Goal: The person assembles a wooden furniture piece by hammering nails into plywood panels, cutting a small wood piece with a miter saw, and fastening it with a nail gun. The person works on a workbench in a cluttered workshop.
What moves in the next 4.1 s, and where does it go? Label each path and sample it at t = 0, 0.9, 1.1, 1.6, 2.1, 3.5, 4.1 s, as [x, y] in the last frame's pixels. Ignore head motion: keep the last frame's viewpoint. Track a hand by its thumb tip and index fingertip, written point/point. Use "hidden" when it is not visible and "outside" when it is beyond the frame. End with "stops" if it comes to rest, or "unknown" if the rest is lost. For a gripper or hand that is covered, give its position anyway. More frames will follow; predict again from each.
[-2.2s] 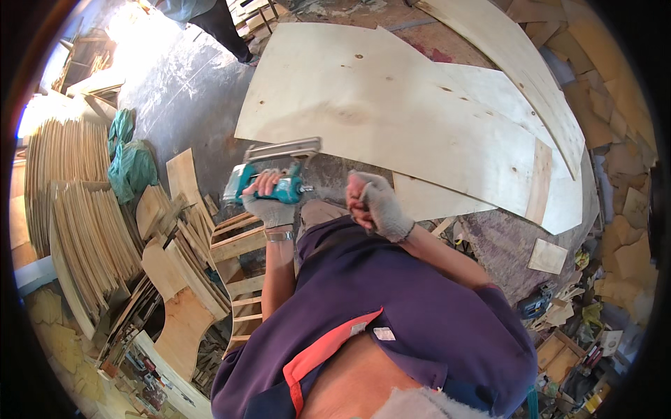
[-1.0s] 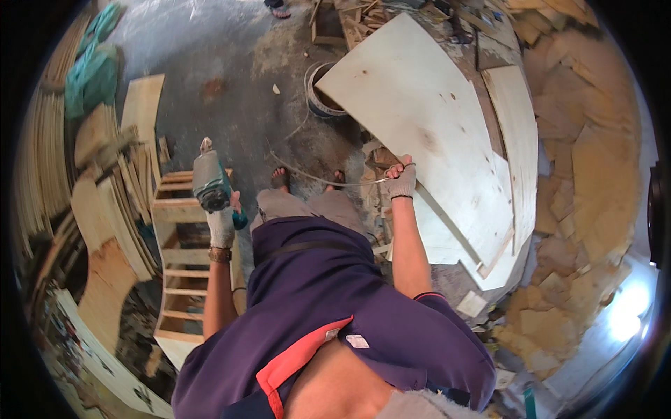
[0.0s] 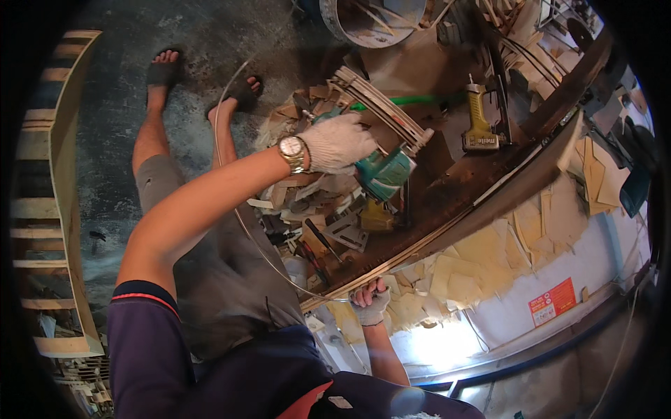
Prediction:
teal nail gun: [377, 147] [427, 159] [426, 155] hidden hidden hidden hidden
yellow staple gun: [482, 117] [482, 117] [482, 117] hidden hidden [307, 406] [399, 401]
thin air hose with metal coupler: [275, 267] [285, 280] [278, 271] [303, 296] [298, 276] [319, 348] [360, 393]
left hand: [354, 166]/[358, 151] [399, 174]/[419, 161] [409, 163]/[428, 154] [348, 154]/[350, 135] [282, 48]/[281, 28] [327, 405]/[308, 411] [395, 412]/[390, 412]
right hand: [383, 278]/[372, 290] [378, 287]/[365, 300] [374, 283]/[362, 298] [366, 278]/[350, 289] [348, 259]/[328, 272] [332, 358]/[337, 342] [355, 393]/[374, 395]

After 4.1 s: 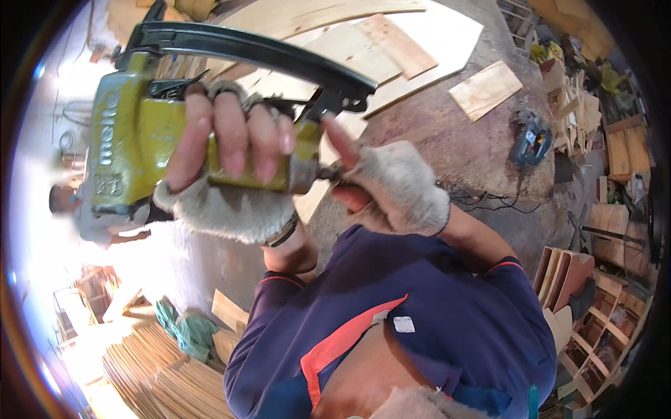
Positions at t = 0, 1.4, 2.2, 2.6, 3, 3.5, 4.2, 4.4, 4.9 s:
yellow staple gun: [199, 126] [459, 130] stops
thin air hose with metal coupler: [329, 174] hidden [474, 169] stops
large curved plywood panel: [288, 79] [293, 107] [305, 100] [306, 100] [304, 100] [303, 102] stops
left hand: [179, 126]/[190, 142] [333, 50]/[315, 43] [394, 79]/[392, 62] [393, 78]/[391, 60] unknown
right hand: [332, 190]/[321, 112] [462, 149]/[477, 143] [409, 87]/[410, 56] [420, 94]/[409, 63] [416, 92]/[407, 62] [414, 91]/[405, 61] [407, 97]/[403, 85] [407, 97]/[403, 84] [406, 93]/[402, 78]

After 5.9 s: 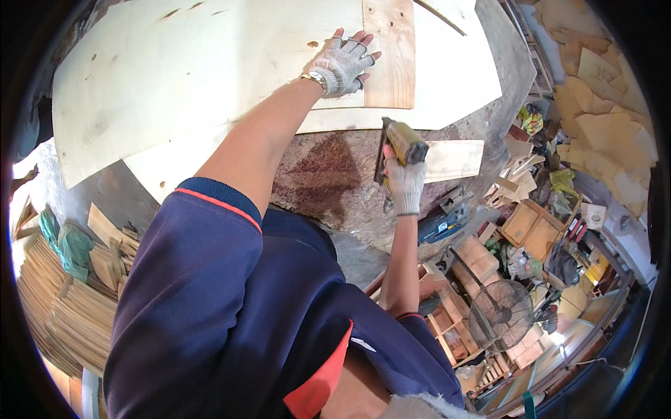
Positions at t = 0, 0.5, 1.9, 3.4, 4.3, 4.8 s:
yellow staple gun: [398, 150] [383, 130] outside [385, 46] [389, 86] [390, 103]
thin air hose with metal coupler: [386, 207] [378, 194] [363, 113] [385, 144] [392, 164] [394, 179]
left hand: [362, 72]/[376, 51] [363, 73]/[378, 53] [365, 73]/[369, 52] [357, 68]/[358, 44] [351, 58]/[352, 40] [352, 62]/[353, 39]
right hand: [383, 150]/[392, 150] [374, 128]/[376, 129] outside [381, 45]/[380, 51] [383, 85]/[384, 93] [383, 104]/[385, 112]

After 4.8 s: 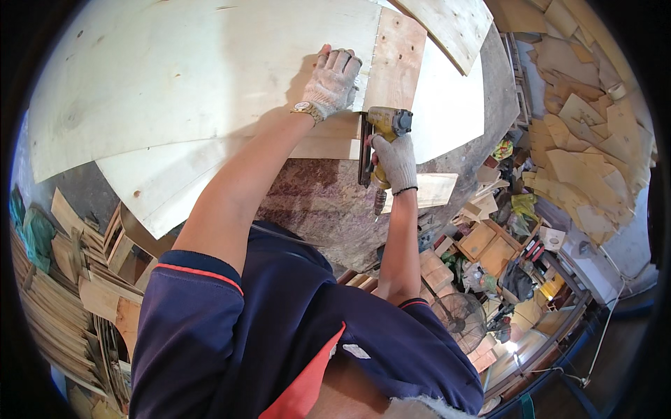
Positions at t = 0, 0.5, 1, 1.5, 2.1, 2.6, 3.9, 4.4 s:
yellow staple gun: [382, 138] [377, 151] [374, 159] [366, 203] [347, 205] [351, 226] stops
thin air hose with metal coupler: [375, 215] [368, 230] [368, 222] hidden hidden [329, 257] stops
large curved plywood panel: [204, 68] [204, 68] [204, 68] [204, 68] [204, 68] [199, 60] [144, 78] [153, 119]
short pinkish plywood strip: [394, 69] [394, 69] [394, 69] [394, 69] [394, 69] [408, 79] [437, 152] [449, 187]
left hand: [349, 85]/[356, 63] [348, 85]/[356, 63] [347, 81]/[355, 61] [243, 95]/[243, 87] [86, 147]/[92, 140] [76, 127]/[85, 120] [125, 105]/[143, 103] [156, 99]/[155, 83]
right hand: [373, 136]/[372, 143] [367, 150]/[367, 153] [364, 161]/[369, 159] [351, 206]/[382, 190] [329, 199]/[352, 186] [290, 114]/[307, 99] [436, 203]/[464, 196] [443, 250]/[479, 259]

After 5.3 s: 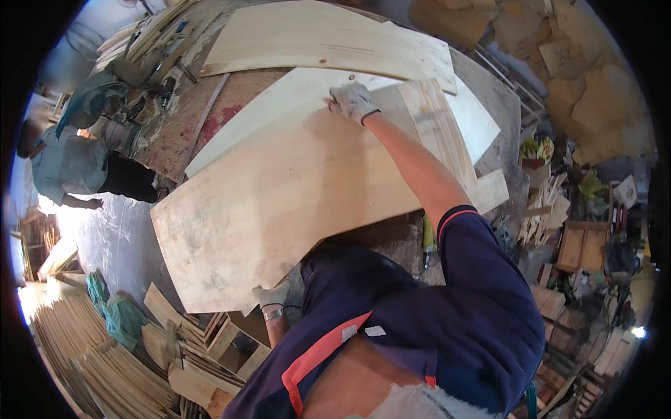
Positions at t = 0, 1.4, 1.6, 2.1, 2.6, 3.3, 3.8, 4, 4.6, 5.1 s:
yellow staple gun: [429, 235] [448, 203] [441, 202] [437, 202] [431, 155] [398, 106] [402, 114] [404, 118] [413, 136] [420, 153]
thin air hose with metal coupler: [426, 263] [441, 247] [455, 243] [451, 221] [446, 196] [420, 178] [429, 177] [429, 185] [435, 196] [441, 206]
short pinkish plywood strip: [438, 131] [417, 135] stops
left hand: [278, 276]/[268, 273] [390, 160]/[374, 136] stops
right hand: [325, 101]/[337, 99] [437, 209]/[437, 214] [432, 212]/[434, 215] [431, 214]/[432, 211] [423, 163]/[427, 163] [389, 105]/[393, 101] [397, 118]/[399, 116] [399, 122]/[401, 122] [408, 141]/[412, 140] [415, 160]/[419, 159]

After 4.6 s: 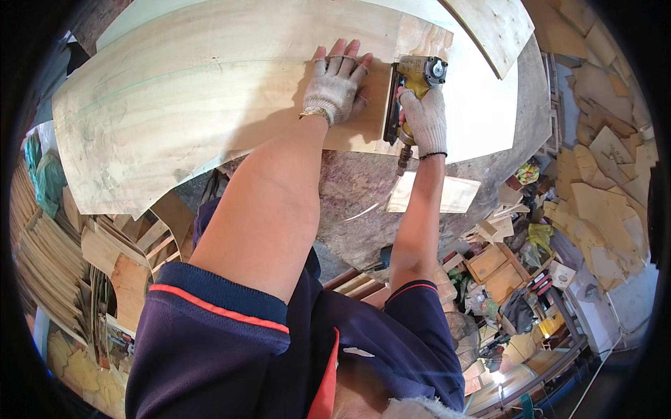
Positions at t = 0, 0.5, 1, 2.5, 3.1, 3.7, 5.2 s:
yellow staple gun: [412, 94] [405, 120] [401, 143] [356, 196] [356, 206] stops
thin air hose with metal coupler: [382, 200] [383, 211] [390, 211] hidden [318, 253] stops
large curved plywood panel: [233, 84] [233, 84] [233, 84] [233, 84] [206, 73] [184, 80] [291, 302]
short pinkish plywood strip: [421, 58] [421, 58] [421, 58] [421, 58] [389, 118] [342, 180] [264, 390]
left hand: [360, 94]/[369, 54] [357, 92]/[366, 55] [356, 85]/[366, 54] [305, 76]/[302, 47] [80, 174]/[73, 179] [59, 167]/[57, 164] [341, 292]/[332, 272]
right hand: [400, 89]/[407, 88] [394, 116]/[399, 115] [388, 144]/[391, 142] [338, 200]/[363, 183] [230, 189]/[240, 173] [200, 142]/[204, 141] [251, 321]/[255, 317]

